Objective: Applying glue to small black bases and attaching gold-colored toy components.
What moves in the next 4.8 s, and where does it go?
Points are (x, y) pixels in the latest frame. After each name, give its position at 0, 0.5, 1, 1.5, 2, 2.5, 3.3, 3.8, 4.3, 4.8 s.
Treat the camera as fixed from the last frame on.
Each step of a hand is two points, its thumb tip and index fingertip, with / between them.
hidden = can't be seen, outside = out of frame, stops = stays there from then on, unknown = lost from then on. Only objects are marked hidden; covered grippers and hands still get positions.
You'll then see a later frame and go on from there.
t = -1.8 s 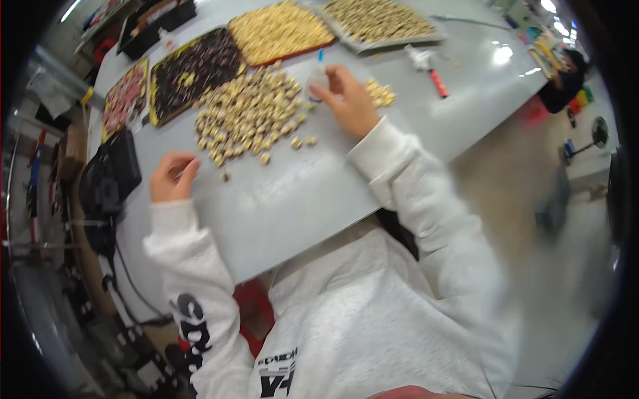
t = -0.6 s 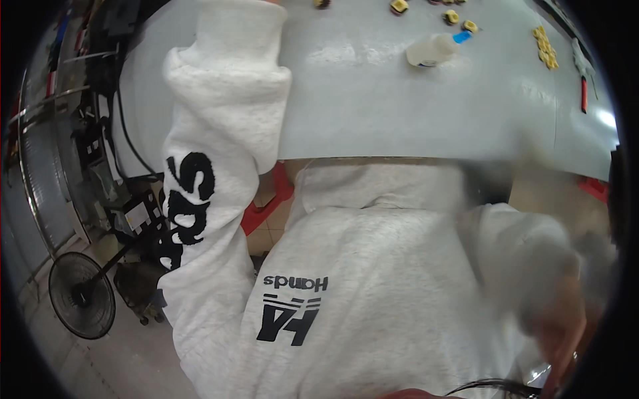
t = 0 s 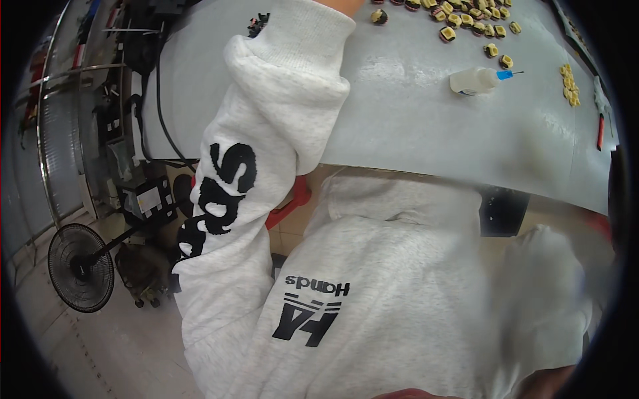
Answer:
glue bottle with blue nozzle: (475, 81) (475, 81) (475, 81) (495, 16) (515, 36) (510, 43) (508, 40) (515, 35) (521, 42) (516, 36)
small black C-shaped base: hidden hidden (410, 14) (427, 46) (434, 91) (435, 97) (435, 97) (436, 93) (436, 90) (435, 88)
left hand: outside outside (411, 29)/(422, 4) (424, 56)/(431, 41) (427, 109)/(438, 81) (426, 116)/(439, 87) (426, 114)/(440, 87) (429, 111)/(439, 85) stops

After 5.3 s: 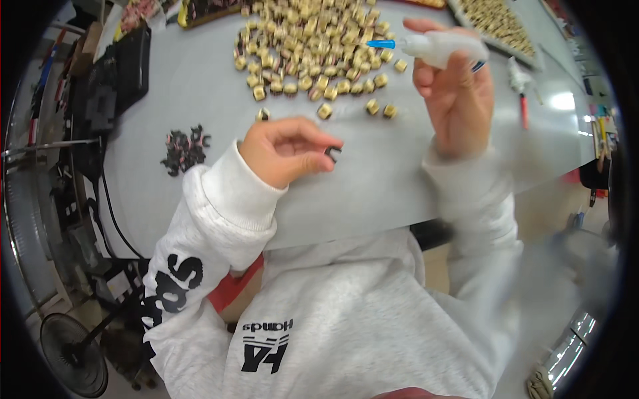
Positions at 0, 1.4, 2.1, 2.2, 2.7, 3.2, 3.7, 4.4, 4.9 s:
glue bottle with blue nozzle: (441, 49) (436, 73) stops
small black C-shaped base: (332, 153) (326, 131) (326, 144) (325, 142) (330, 152) hidden hidden (342, 158) (357, 175)
small gold toy component: hidden hidden (351, 143) (350, 136) (342, 150) (336, 156) (340, 158) (347, 159) (348, 156)
left hand: (328, 167)/(330, 148) (323, 140)/(326, 125) (328, 160)/(327, 133) (328, 160)/(326, 135) (329, 169)/(329, 145) (331, 172)/(338, 148) (331, 168)/(341, 151) (334, 167)/(350, 148) (329, 168)/(345, 144)
right hand: (462, 57)/(434, 35) (473, 109)/(481, 103) (359, 150)/(362, 126) (357, 145)/(361, 121) (350, 157)/(352, 128) (344, 165)/(342, 134) (349, 165)/(359, 135) (349, 168)/(340, 148) (365, 162)/(355, 162)

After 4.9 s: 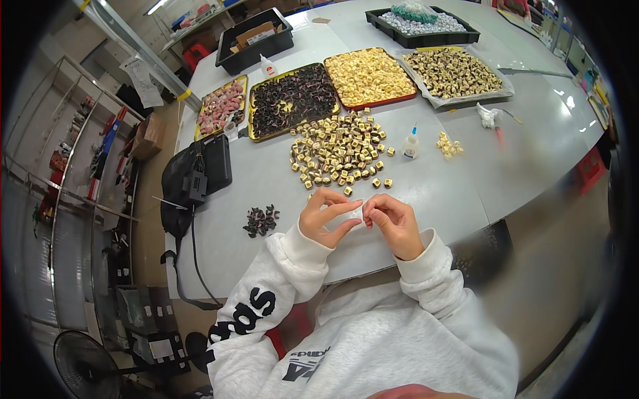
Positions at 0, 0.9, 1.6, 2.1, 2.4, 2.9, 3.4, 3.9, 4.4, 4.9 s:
small black C-shaped base: (368, 221) hidden (356, 211) (358, 208) (359, 207) hidden hidden hidden hidden hidden
left hand: (354, 224)/(358, 204) (357, 223)/(357, 200) (357, 221)/(358, 204) (355, 219)/(357, 205) (356, 221)/(358, 203) (356, 220)/(355, 198) (310, 312)/(329, 264) outside outside outside
right hand: (372, 212)/(367, 214) (367, 212)/(360, 202) (366, 213)/(363, 195) (364, 214)/(364, 199) stops

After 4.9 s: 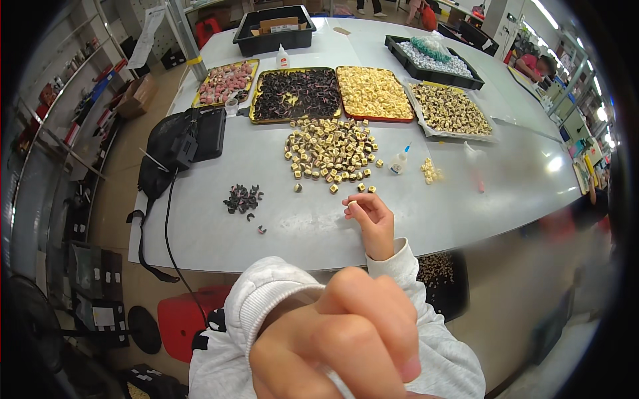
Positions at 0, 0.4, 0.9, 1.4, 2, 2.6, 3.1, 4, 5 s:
glue bottle with blue nozzle: (399, 162) (399, 162) (399, 162) (399, 162) (399, 162) (399, 162) (399, 162) (397, 163) (385, 152)
left hand: outside outside outside outside outside (219, 193)/(218, 190) (252, 184)/(251, 181) (317, 165)/(316, 161) (353, 212)/(349, 201)
right hand: (354, 206)/(351, 198) (353, 206)/(350, 198) (358, 203)/(359, 195) (358, 200)/(358, 192) (359, 202)/(357, 195) (350, 200)/(348, 193) (363, 177)/(366, 157) (392, 168)/(405, 151) (395, 145)/(378, 145)

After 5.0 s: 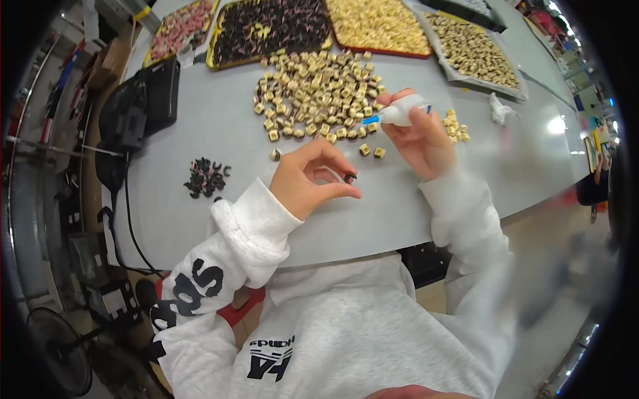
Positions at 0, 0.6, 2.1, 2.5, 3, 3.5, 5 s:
glue bottle with blue nozzle: (403, 110) (404, 136) (401, 141) (405, 140) (403, 141) (428, 105) (415, 133)
small black C-shaped base: (350, 179) (349, 189) (351, 190) (351, 189) (350, 188) (341, 178) (337, 164)
left hand: (354, 191)/(347, 176) (354, 208)/(351, 183) (355, 213)/(351, 183) (356, 211)/(351, 184) (353, 211)/(349, 183) (346, 194)/(338, 174) (345, 179)/(334, 163)
right hand: (419, 100)/(389, 93) (416, 130)/(394, 126) (409, 139)/(395, 137) (414, 143)/(400, 131) (413, 144)/(401, 130) (441, 106)/(422, 96) (443, 143)/(451, 136)

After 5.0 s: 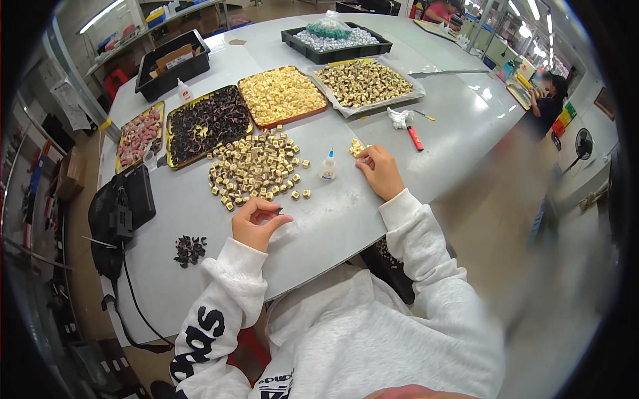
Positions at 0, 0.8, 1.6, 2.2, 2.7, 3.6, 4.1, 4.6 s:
glue bottle with blue nozzle: (329, 168) (329, 168) (329, 168) (329, 168) (329, 168) (329, 168) (327, 164) (324, 153)
small black C-shaped base: (279, 210) (295, 227) hidden hidden hidden hidden hidden hidden
small gold toy component: hidden (317, 219) (305, 232) (317, 215) hidden hidden hidden hidden
left hand: (288, 219)/(277, 210) (304, 234)/(294, 219) (301, 242)/(298, 224) (298, 229)/(290, 210) (204, 184)/(200, 179) (206, 225)/(197, 225) (275, 203)/(277, 196) (280, 212)/(280, 202)
right hand: (359, 165)/(363, 156) (318, 222)/(313, 214) (308, 235)/(301, 220) (322, 215)/(310, 210) (301, 194)/(296, 171) (351, 175)/(365, 159) (330, 174)/(335, 156) (337, 148)/(324, 148)

